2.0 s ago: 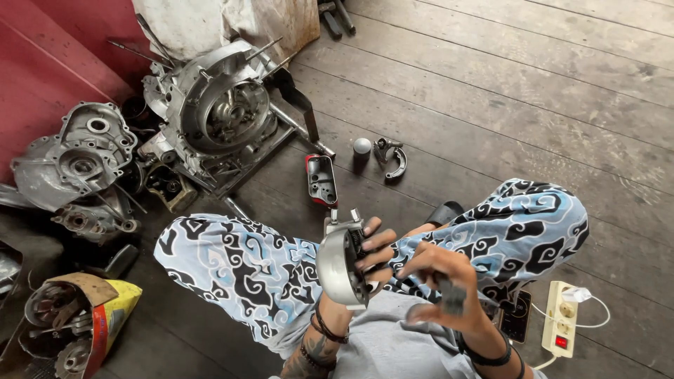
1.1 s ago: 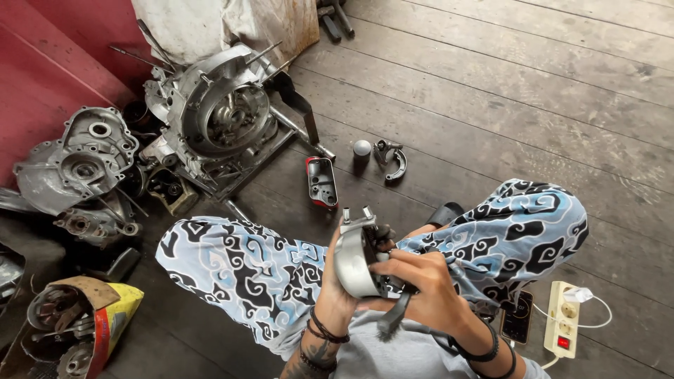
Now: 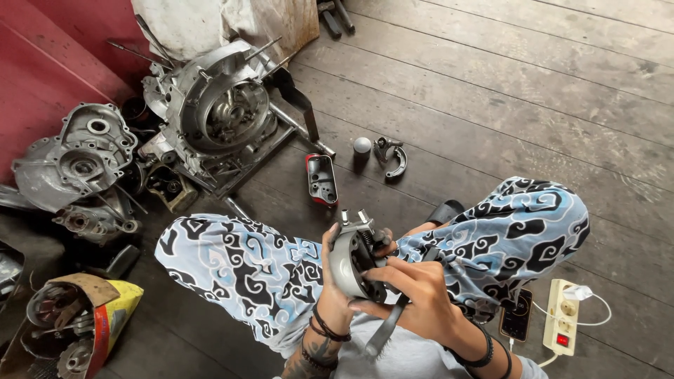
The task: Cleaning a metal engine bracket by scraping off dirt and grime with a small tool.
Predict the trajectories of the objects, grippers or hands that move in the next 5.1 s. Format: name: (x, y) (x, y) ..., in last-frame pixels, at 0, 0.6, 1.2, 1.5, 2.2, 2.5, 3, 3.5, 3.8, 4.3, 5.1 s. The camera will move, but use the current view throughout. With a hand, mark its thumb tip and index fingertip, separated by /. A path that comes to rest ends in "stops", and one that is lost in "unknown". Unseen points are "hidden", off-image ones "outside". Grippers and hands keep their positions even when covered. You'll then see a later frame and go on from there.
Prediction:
rounded metal engine bracket: (355, 262) (356, 262) (351, 253) (353, 256) (359, 248) (349, 251) (342, 254) (346, 254) (337, 247) (339, 258) (344, 261)
small dark wire brush: (398, 308) (398, 306) (390, 306) (392, 310) (419, 272) (406, 280) (396, 276) (391, 270) (397, 270) (404, 277) (410, 280)
left hand: (332, 227)/(381, 230) (332, 225)/(374, 228) (331, 221)/(377, 227) (332, 222)/(381, 229) (338, 240)/(349, 217) (345, 257)/(316, 222) (349, 265)/(315, 223) (351, 261)/(320, 219) (326, 256)/(313, 215) (315, 259)/(322, 220) (318, 257)/(328, 221)
right hand: (355, 307)/(368, 277) (353, 307)/(362, 253) (352, 301)/(363, 265) (352, 305)/(368, 278) (421, 283)/(414, 262) (401, 284)/(397, 266) (397, 286)/(393, 269) (391, 285)/(386, 263) (402, 285)/(391, 266) (402, 289)/(392, 272) (407, 293)/(394, 279)

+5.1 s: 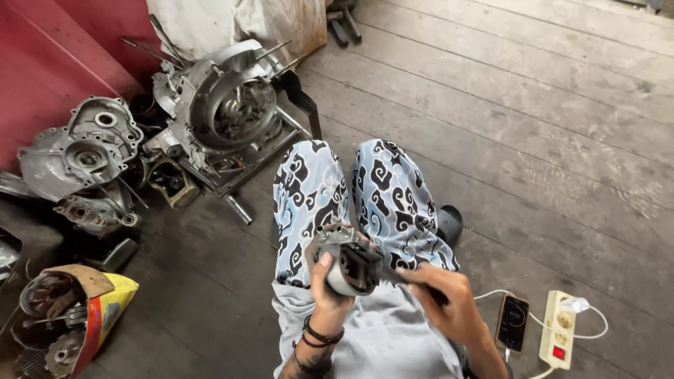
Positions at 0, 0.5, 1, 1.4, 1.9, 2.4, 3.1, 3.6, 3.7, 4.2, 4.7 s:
rounded metal engine bracket: (350, 262) (349, 261) (353, 266) (350, 266) (353, 268) (351, 263) (359, 260) (375, 266) (369, 258) (359, 247) (353, 244)
small dark wire brush: (413, 282) (413, 293) (413, 281) (408, 298) (413, 297) (409, 297) (413, 297) (412, 284) (409, 284) (413, 281) (412, 275)
left hand: (325, 256)/(335, 224) (322, 251)/(348, 225) (325, 261)/(349, 233) (323, 257)/(349, 230) (340, 266)/(358, 235) (339, 261)/(357, 232) (345, 251)/(351, 226) (358, 247)/(363, 226) (354, 249)/(356, 216) (377, 285)/(362, 210) (356, 255)/(337, 213)
right hand: (410, 295)/(397, 281) (413, 300)/(402, 287) (405, 289)/(405, 283) (400, 307)/(398, 300) (398, 303)/(396, 291) (402, 304)/(401, 292) (402, 302)/(401, 291) (400, 290)/(401, 278) (399, 293)/(399, 281) (404, 285)/(406, 272) (402, 278)/(405, 266)

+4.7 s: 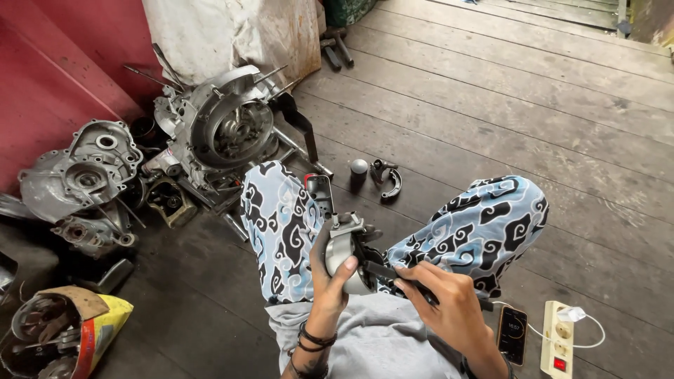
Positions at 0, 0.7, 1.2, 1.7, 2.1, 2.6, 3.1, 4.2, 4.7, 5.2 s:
rounded metal engine bracket: (350, 255) (363, 265) (357, 268) (354, 264) (355, 263) (354, 259) (350, 257) (353, 256) stops
small dark wire brush: (409, 282) (414, 246) (416, 248) (403, 258) (397, 272) (400, 266) (394, 276) (394, 278) (401, 264) (398, 281)
left hand: (354, 265)/(334, 225) (354, 264)/(348, 240) (349, 264)/(346, 231) (342, 239)/(355, 241) (338, 237)/(356, 235) (340, 238)/(347, 235) (337, 237)/(341, 233) (341, 229)/(346, 227) (339, 226)/(351, 225) (339, 226)/(355, 229)
right hand: (399, 286)/(401, 274) (404, 260)/(405, 252) (401, 261)/(403, 251) (395, 266)/(394, 259) (388, 274)/(386, 269) (389, 277)/(388, 271) (387, 280)/(388, 275) (389, 284)/(391, 277) (402, 276)/(393, 263) (401, 287)/(400, 280)

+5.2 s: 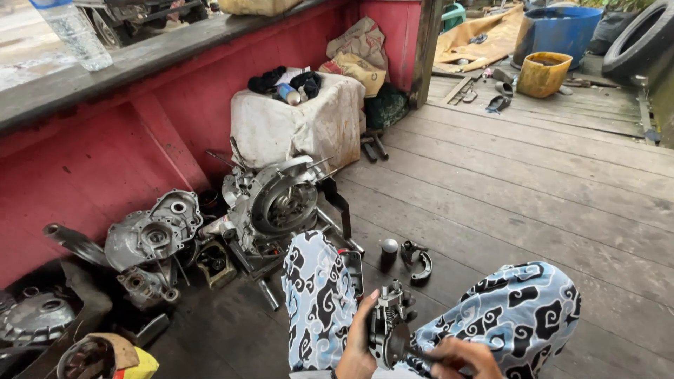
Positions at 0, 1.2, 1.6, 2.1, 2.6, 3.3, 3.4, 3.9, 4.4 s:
rounded metal engine bracket: (389, 326) (390, 347) (394, 350) (396, 354) (401, 361) (399, 360) (398, 357) (400, 347) (398, 343)
small dark wire brush: (430, 358) (446, 362) (452, 345) (445, 357) (445, 370) (450, 360) (453, 358) (456, 352) (442, 373)
left hand: (373, 294)/(387, 299) (373, 316)/(382, 313) (378, 318)/(393, 310) (383, 322)/(397, 313) (386, 320)/(392, 319) (385, 328)/(399, 317) (384, 326)/(396, 318) (384, 309)/(413, 314) (380, 308)/(401, 311)
right hand: (433, 366)/(432, 357) (446, 375)/(446, 361) (449, 362)/(449, 346) (443, 372)/(441, 357) (436, 375)/(441, 367) (442, 371)/(448, 363) (441, 374)/(445, 366) (446, 365)/(452, 359) outside/(439, 375)

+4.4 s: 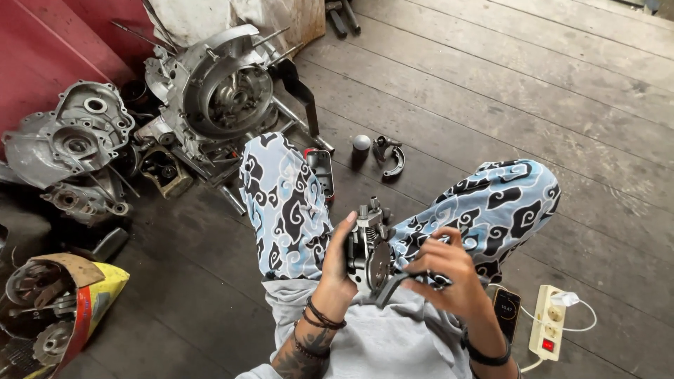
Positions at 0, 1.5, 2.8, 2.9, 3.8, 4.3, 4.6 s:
rounded metal engine bracket: (369, 249) (350, 241) (347, 249) (356, 250) (362, 255) (351, 241) (349, 240)
small dark wire brush: (412, 275) (417, 253) (432, 271) (421, 258) (420, 247) (441, 238) (425, 235)
left hand: (351, 217)/(373, 218) (360, 240)/(335, 212) (344, 250)/(324, 210) (353, 255)/(336, 218) (372, 259)/(351, 232) (355, 243)/(335, 214) (361, 247)/(338, 220)
right hand: (399, 284)/(408, 276) (404, 265)/(410, 257) (423, 275)/(427, 268) (410, 270)/(417, 266) (408, 261)/(414, 253) (430, 244)/(436, 240) (415, 242)/(422, 237)

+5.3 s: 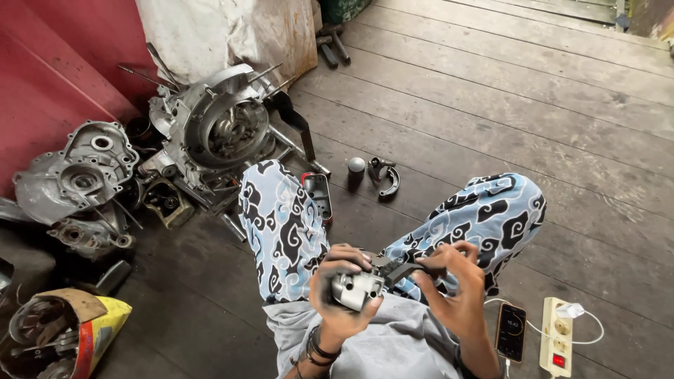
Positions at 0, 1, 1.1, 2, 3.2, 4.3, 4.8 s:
rounded metal engine bracket: (358, 284) (364, 270) (362, 273) (369, 267) (372, 267) (375, 298) (370, 288)
small dark wire brush: (422, 265) (422, 266) (419, 271) (420, 254) (425, 250) (429, 263) (420, 259)
left hand: (380, 295)/(358, 271) (370, 275)/(380, 241) (369, 273)/(379, 240) (377, 264)/(374, 237) (374, 259)/(369, 235) (366, 270)/(393, 257) (361, 267)/(385, 259)
right hand: (412, 277)/(418, 269) (403, 277)/(421, 266) (402, 280)/(421, 269) (406, 263)/(426, 253) (410, 257)/(428, 252) (416, 269)/(426, 257) (403, 268)/(421, 264)

